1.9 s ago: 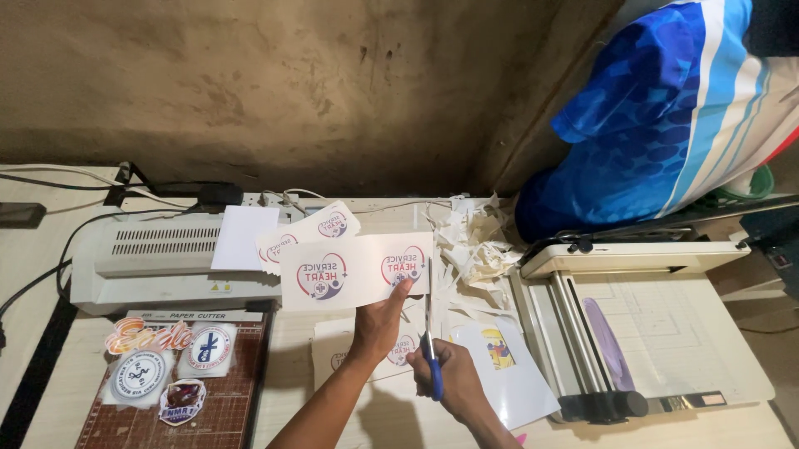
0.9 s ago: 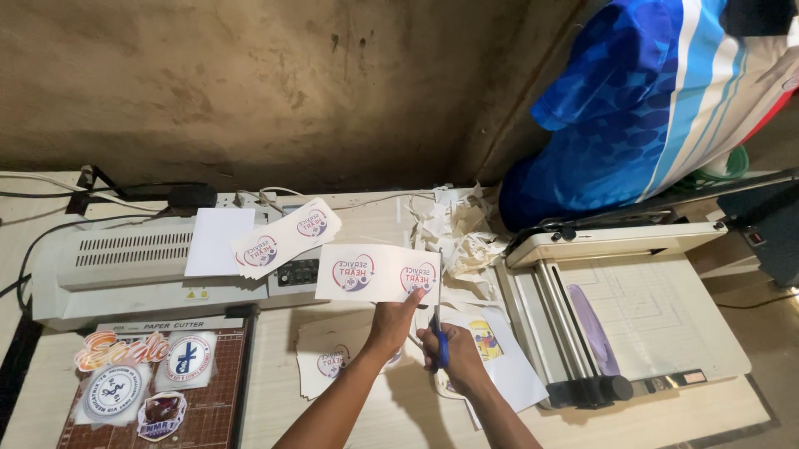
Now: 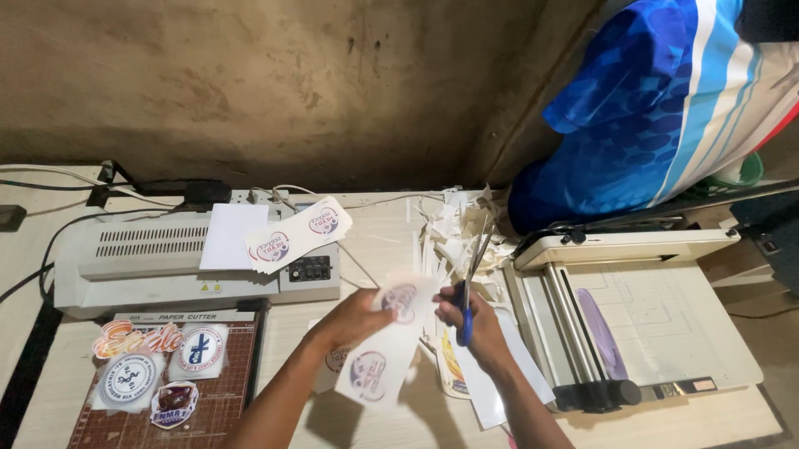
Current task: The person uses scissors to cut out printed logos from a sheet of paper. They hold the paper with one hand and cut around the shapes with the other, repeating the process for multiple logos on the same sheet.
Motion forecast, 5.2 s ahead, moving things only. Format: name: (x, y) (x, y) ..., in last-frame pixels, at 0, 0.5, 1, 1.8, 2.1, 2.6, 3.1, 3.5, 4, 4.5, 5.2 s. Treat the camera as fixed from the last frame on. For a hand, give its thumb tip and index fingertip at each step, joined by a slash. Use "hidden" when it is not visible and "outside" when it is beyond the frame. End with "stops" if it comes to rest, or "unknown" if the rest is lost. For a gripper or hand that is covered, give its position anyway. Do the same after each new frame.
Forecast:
blue-handled scissors: (467, 289) (478, 282) (422, 344) (423, 329) (425, 326) (435, 324) (455, 313) (454, 301) (419, 344) (419, 339) (423, 336)
paper strip with two heart logos: (385, 337) (381, 304) (347, 271) (354, 271) (362, 269) (383, 274) (396, 286) (406, 274) (377, 233) (385, 236) (391, 234)
left hand: (395, 314)/(398, 311) (420, 327)/(422, 307) (391, 274)/(389, 264) (400, 275)/(397, 264) (406, 279)/(405, 267) (419, 288)/(417, 276) (406, 321)/(423, 303) (413, 313)/(411, 301) (387, 279)/(388, 266) (393, 282)/(394, 269) (396, 280)/(398, 267)
right hand: (441, 307)/(442, 297) (447, 293)/(453, 292) (403, 363)/(406, 358) (401, 346)/(409, 356) (404, 342)/(414, 352) (417, 330)/(426, 346) (434, 324)/(431, 332) (430, 315)/(435, 317) (401, 367)/(405, 371) (401, 361)/(407, 366) (401, 355)/(409, 364)

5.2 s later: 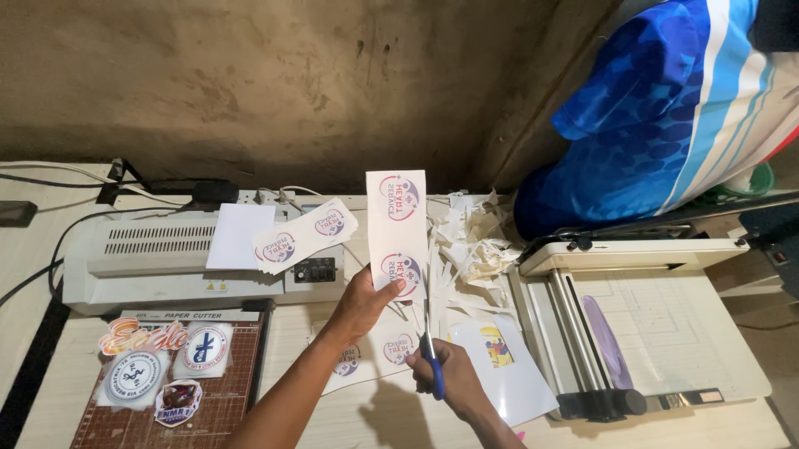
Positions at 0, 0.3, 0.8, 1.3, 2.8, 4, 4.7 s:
blue-handled scissors: (429, 338) (434, 324) (434, 323) (445, 318) (448, 322) (466, 301) (428, 337)
paper strip with two heart logos: (398, 236) (408, 250) (407, 251) (416, 261) (422, 293) (413, 300) (378, 243)
left hand: (403, 282)/(405, 268) (410, 298)/(413, 284) (411, 298)/(414, 284) (416, 312)/(420, 298) (421, 340)/(425, 324) (350, 276)/(358, 273) (391, 288)/(387, 273)
right hand: (407, 357)/(415, 366) (412, 342)/(417, 347) (411, 335)/(418, 347) (420, 321)/(424, 329) (427, 317)/(423, 327) (443, 317)/(448, 321) (407, 359)/(410, 359)

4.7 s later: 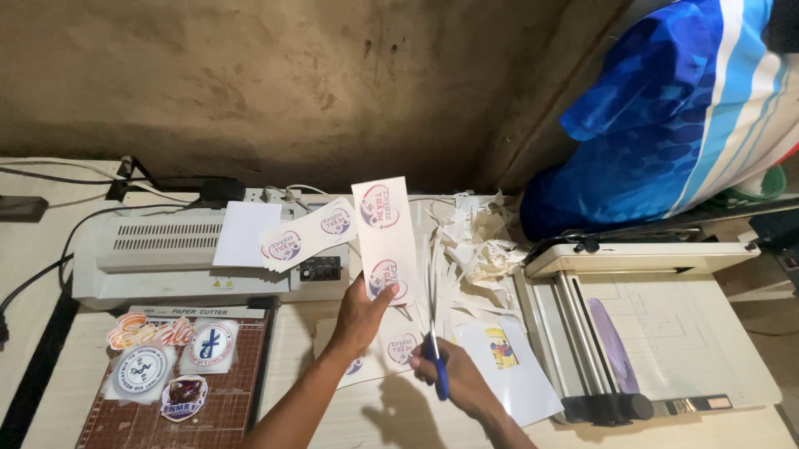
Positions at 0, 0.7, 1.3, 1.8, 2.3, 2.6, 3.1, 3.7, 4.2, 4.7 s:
blue-handled scissors: (433, 337) (427, 334) (430, 327) (434, 321) (439, 320) (447, 321) (447, 322) (458, 309) (444, 320) (434, 348)
paper strip with two heart logos: (383, 242) (396, 227) (408, 235) (411, 246) (415, 251) (422, 262) (422, 264) (433, 281) (422, 301) (401, 345)
left hand: (396, 287)/(393, 272) (406, 275)/(403, 264) (411, 282)/(410, 272) (416, 293)/(416, 284) (418, 300)/(418, 286) (423, 312)/(423, 302) (423, 313)/(425, 302) (433, 333)/(435, 319) (425, 340)/(424, 324) (384, 313)/(387, 308)
right hand: (411, 359)/(415, 358) (406, 354)/(411, 361) (408, 346)/(415, 354) (410, 338)/(419, 349) (413, 335)/(423, 347) (421, 320)/(423, 330) (421, 321)/(425, 333) (434, 308)/(430, 309) (422, 322)/(427, 341) (426, 372)/(437, 373)

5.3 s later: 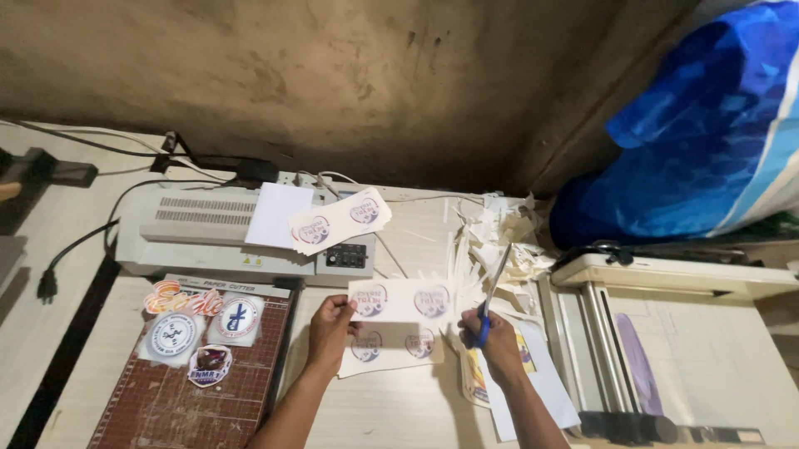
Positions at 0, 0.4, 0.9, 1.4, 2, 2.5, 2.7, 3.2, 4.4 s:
blue-handled scissors: (487, 306) (458, 331) (461, 341) (453, 366) (479, 362) (502, 333) (502, 323) (471, 335) (460, 342)
paper strip with two heart logos: (399, 301) (340, 223) stops
paper strip with two heart logos: (391, 345) (391, 345) (391, 345) (391, 345) (406, 340) (429, 331) (422, 331) (378, 282) (394, 272)
left hand: (354, 302)/(355, 302) (304, 241)/(303, 240) (382, 331)/(381, 318) (398, 357)/(400, 346) (409, 361)/(413, 365) (393, 340)/(378, 315) (442, 367)/(446, 340) (429, 293)/(424, 281) (444, 285)/(437, 268)
right hand: (466, 317)/(463, 320) (442, 343)/(442, 348) (443, 347)/(448, 360) (436, 378)/(443, 387) (469, 355)/(459, 362) (476, 347)/(485, 359) (475, 339)/(473, 340) (446, 353)/(447, 347) (439, 357)/(446, 367)

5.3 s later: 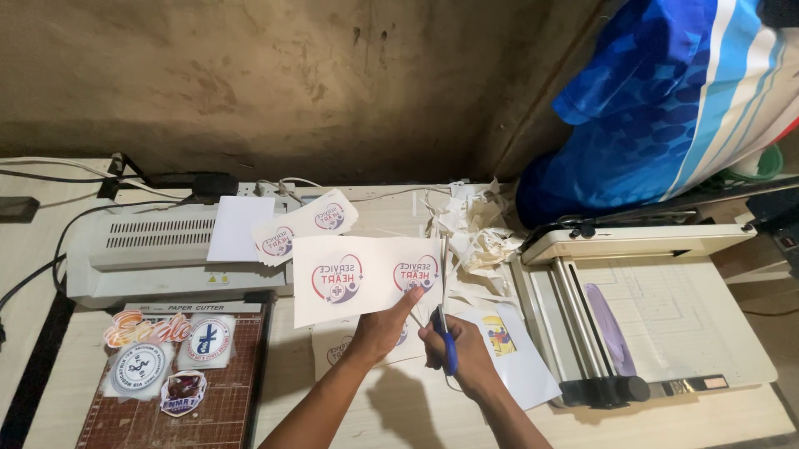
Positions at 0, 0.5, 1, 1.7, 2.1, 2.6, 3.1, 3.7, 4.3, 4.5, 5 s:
blue-handled scissors: (443, 318) (444, 315) (469, 291) (481, 282) (452, 298) (416, 343) (418, 336) (426, 328) (438, 320) (442, 320) (450, 313)
paper strip with two heart logos: (370, 277) (384, 269) (411, 328) (406, 312) (364, 295) (344, 272) (348, 271) (360, 273) (382, 273) (389, 270) (383, 274)
left hand: (419, 290)/(416, 275) (425, 289)/(421, 275) (403, 372)/(412, 362) (362, 304)/(382, 298) (406, 307)/(401, 295) (390, 279)/(381, 265) (394, 277)/(387, 264) (406, 284)/(401, 270) (424, 288)/(420, 278) (427, 289)/(423, 278) (411, 307)/(416, 293)
right hand: (419, 330)/(426, 338) (426, 324)/(433, 340) (448, 303)/(443, 306) (455, 303)/(461, 300) (426, 316)/(431, 317) (396, 368)/(401, 369) (397, 357)/(404, 365) (404, 346)/(413, 356) (420, 329)/(428, 346) (423, 329)/(431, 345) (435, 322)/(432, 332)

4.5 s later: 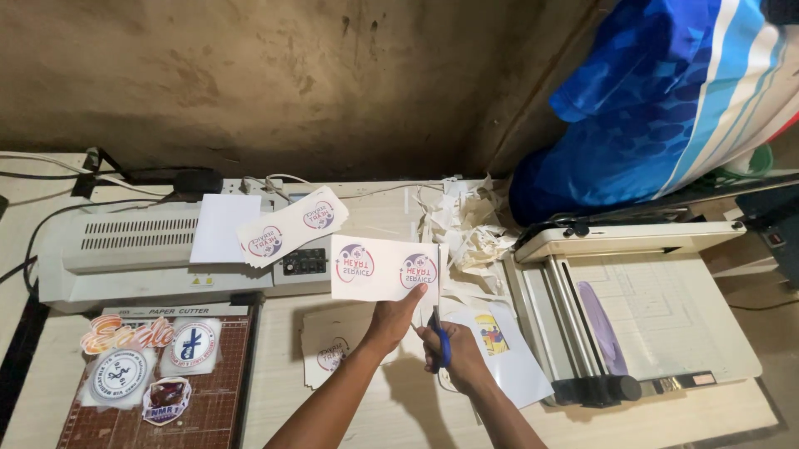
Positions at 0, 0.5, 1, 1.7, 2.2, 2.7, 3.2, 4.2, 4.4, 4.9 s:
blue-handled scissors: (438, 319) (447, 312) (452, 288) (414, 337) (417, 334) (423, 318) (426, 314) (441, 307) stops
paper strip with two heart logos: (385, 268) (378, 272) (392, 262) (378, 236) (381, 235) (393, 246) (396, 246) (408, 258) (411, 262) (414, 281)
left hand: (423, 287)/(419, 276) (407, 306)/(412, 292) (399, 302)/(397, 288) (381, 281)/(380, 262) (384, 281)/(383, 262) (393, 292)/(391, 270) (397, 293)/(397, 271) (407, 306)/(408, 289) (407, 310)/(409, 290) (413, 324)/(416, 308)
right hand: (420, 328)/(428, 344) (431, 321)/(428, 330) (428, 304)/(431, 306) (398, 361)/(402, 366) (398, 354)/(407, 363) (403, 337)/(410, 345) (404, 327)/(414, 342) (414, 306)/(420, 321) (416, 305)/(418, 316) (421, 305)/(417, 313)

